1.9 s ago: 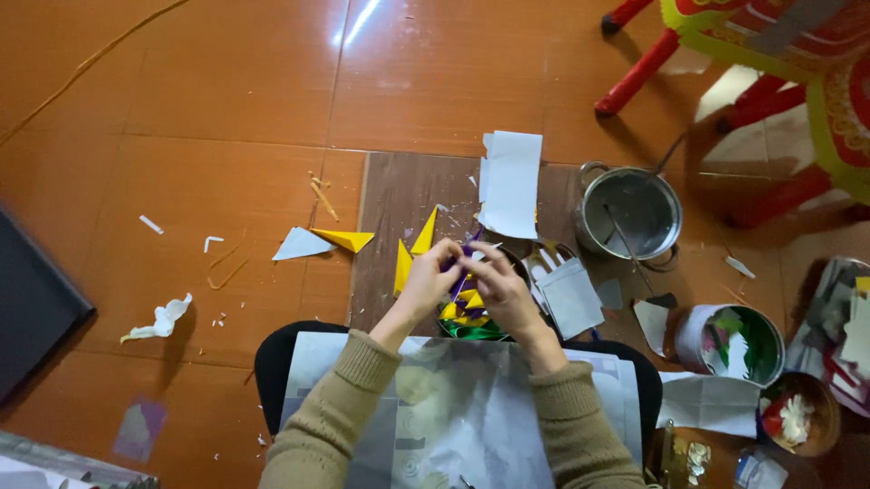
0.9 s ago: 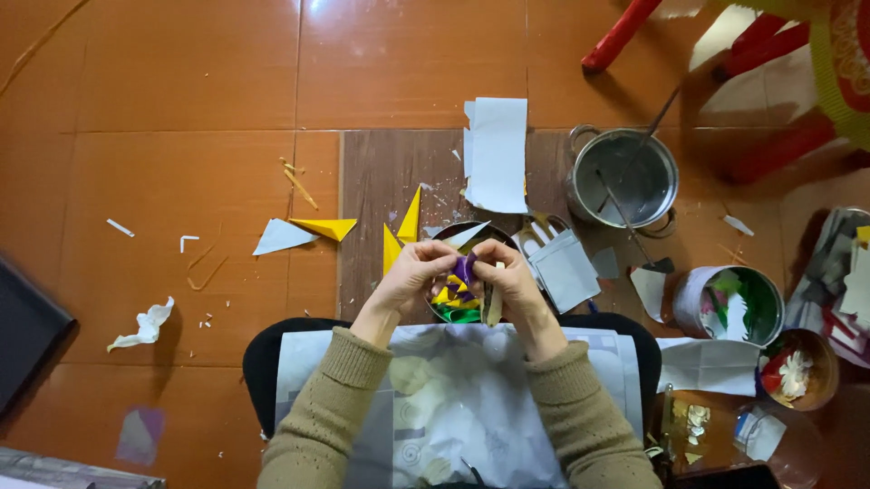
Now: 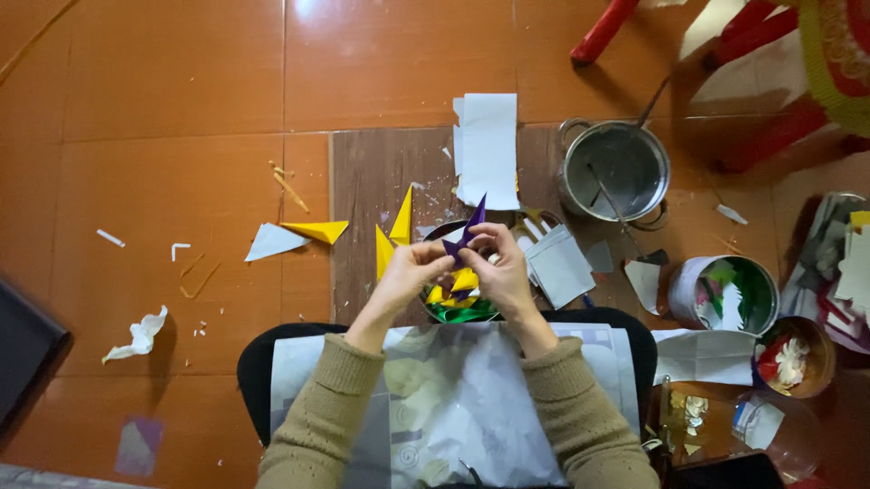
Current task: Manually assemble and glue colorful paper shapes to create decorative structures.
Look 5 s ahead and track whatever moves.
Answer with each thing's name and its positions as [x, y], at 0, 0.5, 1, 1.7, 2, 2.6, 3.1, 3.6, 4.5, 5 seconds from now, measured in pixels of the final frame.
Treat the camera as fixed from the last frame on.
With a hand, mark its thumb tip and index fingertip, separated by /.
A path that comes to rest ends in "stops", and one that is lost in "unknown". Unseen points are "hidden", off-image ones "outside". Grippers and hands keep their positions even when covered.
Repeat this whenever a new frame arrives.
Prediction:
cream stapler: [489, 265] [490, 247] [507, 229] [491, 231] [468, 259] [472, 246] [499, 250] [499, 268] [499, 306] hidden
purple folded paper cone: [469, 232] [456, 222] [474, 240] [456, 223] [475, 240] [460, 236] [445, 255] stops
yellow folded paper cone: [383, 253] [383, 253] [383, 253] [383, 253] [383, 253] [383, 253] [394, 270] [446, 276] [473, 278] [464, 261]
left hand: [450, 261]/[449, 250] [436, 239]/[437, 241] [449, 251]/[450, 251] [435, 241]/[437, 240] [447, 246]/[450, 243] [438, 259]/[445, 242] [391, 261]/[381, 258] [444, 256]/[452, 249] [456, 252]/[461, 246] [459, 263]/[463, 240]
right hand: [457, 253]/[468, 229] [503, 218]/[490, 216] [480, 241]/[504, 208] [492, 234]/[488, 213] [459, 261]/[465, 262] [470, 247]/[476, 245] [510, 226]/[494, 219] [453, 268]/[451, 255] [473, 259]/[476, 257] [460, 275]/[458, 272]

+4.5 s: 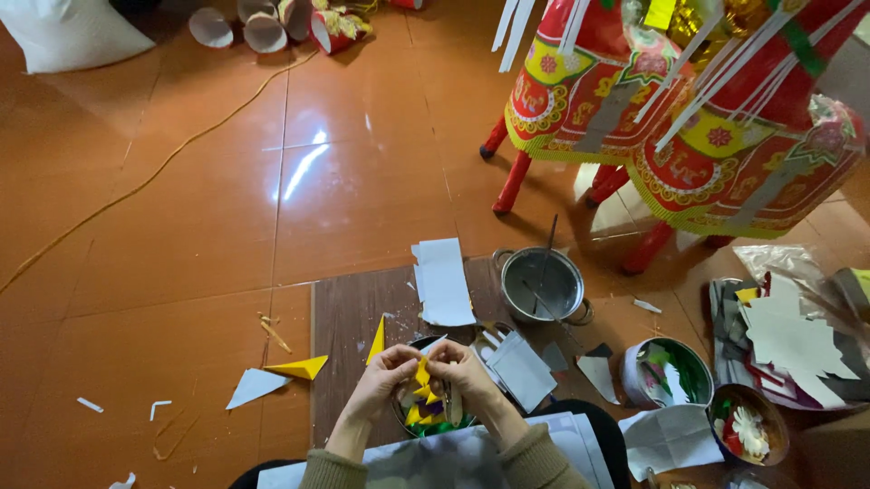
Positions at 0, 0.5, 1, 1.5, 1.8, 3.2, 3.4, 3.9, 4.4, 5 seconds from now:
cream stapler: [455, 405] hidden hidden hidden [450, 346] [455, 335] [473, 337] [460, 350] [458, 365] [456, 381]
yellow folded paper cone: [423, 371] [416, 361] [431, 342] [432, 335] [417, 330] [416, 378] [425, 377] [425, 377] hidden hidden
yellow folded paper cone: [377, 344] [377, 344] [377, 344] [377, 344] [377, 344] [377, 344] [377, 344] [379, 332] [413, 338] [429, 345]
left hand: [413, 362]/[418, 356] [418, 373]/[419, 351] [420, 370]/[423, 363] [410, 357]/[415, 358] [404, 349]/[406, 350] [392, 372]/[394, 373] [367, 358]/[365, 356] [371, 346]/[362, 339] [417, 351]/[412, 327] [412, 350]/[412, 347]
right hand: [428, 364]/[430, 362] [419, 383]/[418, 381] [425, 365]/[428, 347] [428, 360]/[435, 323] [453, 330]/[445, 324] [460, 327]/[451, 336] [483, 315]/[467, 315] [463, 325]/[453, 325] [423, 361]/[413, 351] [446, 340]/[449, 338]

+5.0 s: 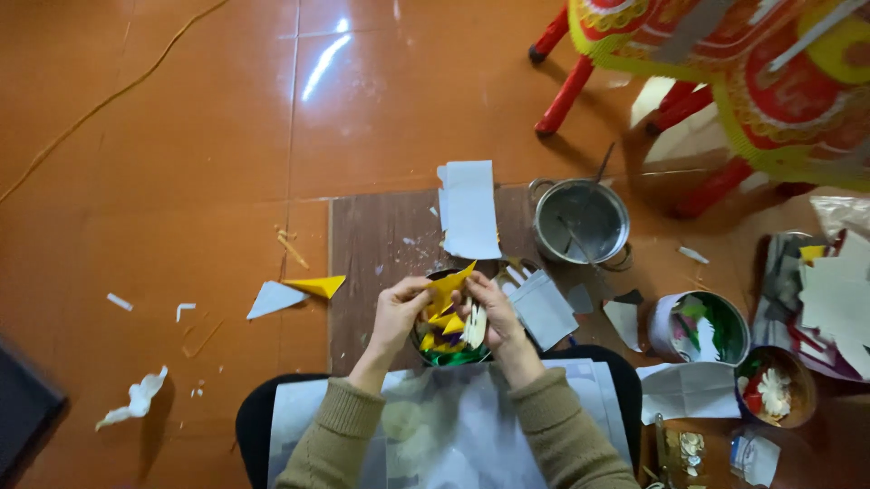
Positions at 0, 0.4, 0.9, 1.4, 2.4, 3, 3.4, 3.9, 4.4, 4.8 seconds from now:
cream stapler: [474, 323] [471, 334] hidden hidden [473, 306] [456, 292] [447, 300] [456, 291] [475, 289] [472, 309]
yellow folded paper cone: [449, 285] [443, 302] [436, 292] [449, 281] [428, 267] [436, 272] [460, 285] [433, 307] hidden hidden
yellow folded paper cone: [319, 287] [319, 287] [319, 287] [319, 287] [319, 287] [319, 287] [319, 287] [319, 287] [317, 299] [440, 286]
left hand: [430, 290]/[430, 287] [429, 294]/[433, 299] [434, 308]/[435, 289] [441, 307]/[439, 293] [412, 287]/[418, 286] [419, 289]/[423, 285] [428, 299]/[439, 288] [417, 320]/[419, 314] [300, 289]/[300, 292] [433, 304]/[430, 296]
right hand: [467, 281]/[470, 280] [453, 296]/[452, 292] [438, 320]/[437, 317] [448, 301]/[450, 285] [482, 271]/[453, 283] [456, 291]/[455, 281] [440, 300]/[445, 304] [452, 291]/[459, 288] [455, 285]/[456, 276] [446, 302]/[443, 287]

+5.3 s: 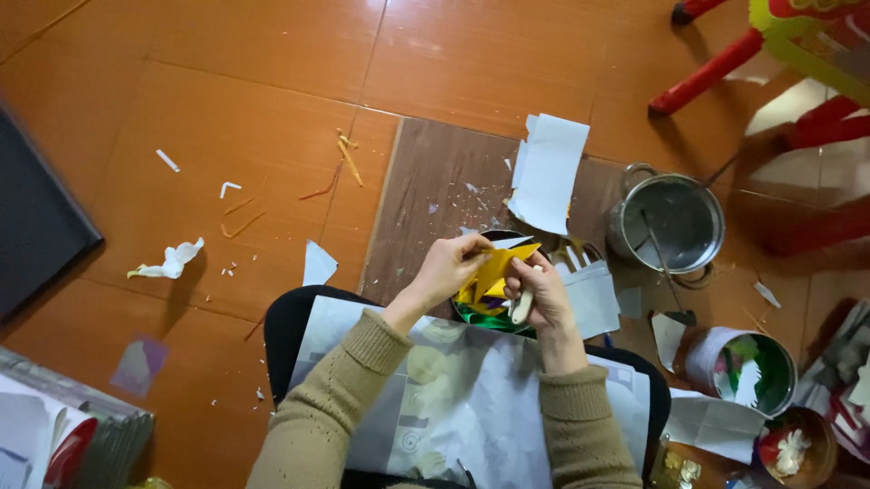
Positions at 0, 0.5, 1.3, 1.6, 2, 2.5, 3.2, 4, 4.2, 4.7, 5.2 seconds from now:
cream stapler: [522, 303] [519, 310] [517, 317] [507, 330] hidden hidden [514, 254] [489, 278] [493, 285] [565, 265] [570, 264]
yellow folded paper cone: [498, 264] [502, 254] [506, 275] [494, 282] [495, 267] [514, 263] [503, 232] [499, 262] [483, 247] [457, 247] [466, 263]
left hand: [486, 261]/[491, 252] [491, 272]/[490, 263] [491, 277]/[495, 279] [482, 288]/[486, 276] [485, 284]/[492, 268] [488, 281]/[493, 283] [480, 244]/[480, 242] [503, 279]/[505, 256] [483, 256]/[488, 255] [459, 233]/[463, 238] [460, 246]/[473, 256]
right hand: [515, 260]/[517, 251] [521, 263]/[517, 251] [521, 274]/[519, 273] [497, 292]/[497, 290] [490, 297]/[487, 292] [502, 283]/[513, 266] [512, 252]/[517, 243] [483, 285]/[491, 277] [479, 291]/[491, 258] [565, 277]/[574, 255] [512, 292]/[515, 298]

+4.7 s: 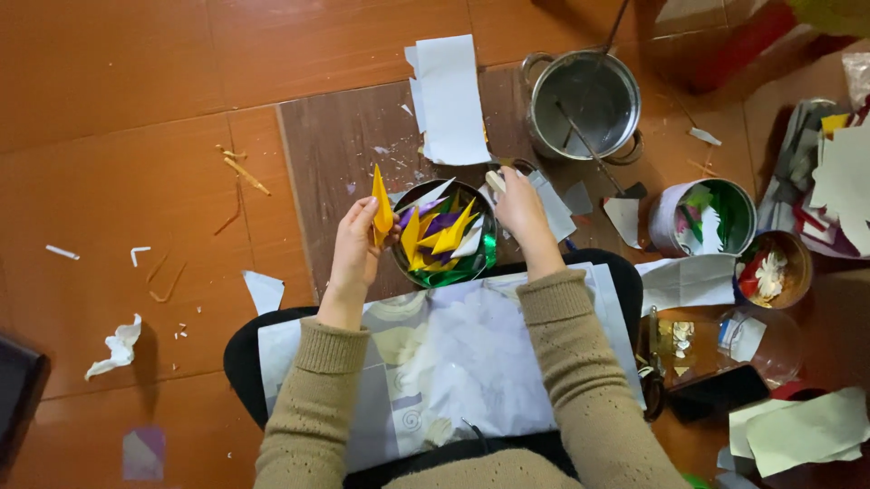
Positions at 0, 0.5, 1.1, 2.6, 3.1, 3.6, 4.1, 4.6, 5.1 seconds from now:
yellow folded paper cone: [381, 211] [396, 223] [404, 221] [411, 245] [395, 218] [414, 227] [392, 210] [382, 221] [409, 238]
yellow folded paper cone: [454, 231] [452, 222] [453, 213] hidden hidden hidden hidden hidden hidden
yellow folded paper cone: hidden hidden hidden hidden hidden hidden hidden [416, 232] [435, 227]
left hand: [371, 198]/[379, 201] [380, 210]/[399, 213] [409, 218]/[415, 216] [413, 217]/[422, 231] [416, 225]/[406, 220] [412, 216]/[423, 230] [391, 199]/[406, 204] [385, 207]/[396, 213] [405, 218]/[418, 225]
right hand: [499, 196]/[502, 169] [452, 234]/[458, 238] [414, 239]/[413, 244] [439, 219]/[427, 222] [460, 228]/[449, 217] [426, 215]/[424, 217] [403, 250]/[394, 242] [426, 218]/[428, 209] [455, 201]/[445, 192]

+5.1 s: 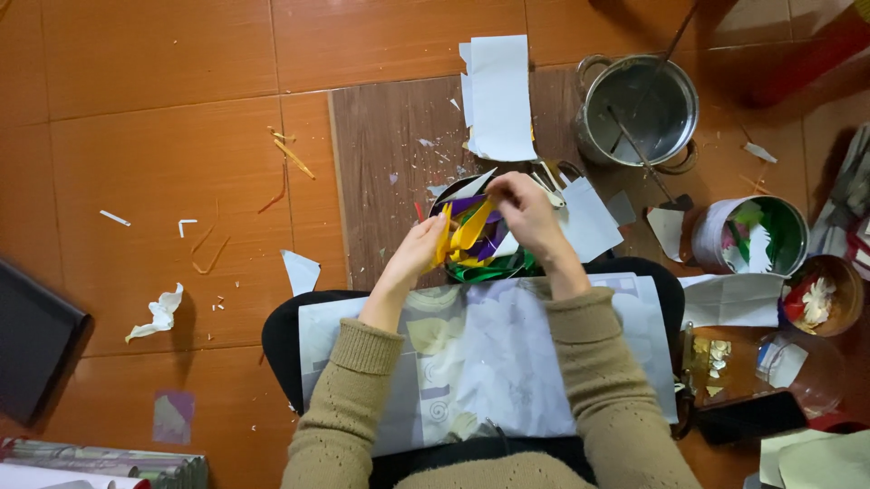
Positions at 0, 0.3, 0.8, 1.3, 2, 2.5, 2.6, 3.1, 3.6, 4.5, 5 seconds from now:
yellow folded paper cone: [443, 235] [444, 237] [422, 229] [424, 226] [425, 230] [434, 219] [420, 212] [415, 223] [416, 230] [423, 227] [427, 230]
yellow folded paper cone: hidden hidden [452, 248] [453, 238] [462, 213] [442, 212] hidden hidden hidden hidden hidden
yellow folded paper cone: hidden hidden hidden hidden hidden hidden hidden hidden [462, 231] [479, 225] [467, 227]
left hand: [441, 214]/[452, 223] [447, 213]/[458, 223] [424, 197]/[432, 195] [427, 204]/[434, 201] [429, 205]/[440, 206] [444, 198]/[454, 196] [428, 194]/[436, 190] [415, 196]/[425, 193] [421, 203]/[432, 206] [424, 195]/[436, 200] [428, 200]/[439, 199]
right hand: [494, 201]/[485, 192] [487, 193]/[481, 184] [468, 244]/[468, 246] [454, 248]/[459, 249] [464, 230]/[462, 231] [452, 242]/[443, 241] [461, 235]/[450, 228] [463, 249]/[465, 244] [466, 219]/[461, 223] [487, 219]/[488, 213] [476, 236]/[480, 222]

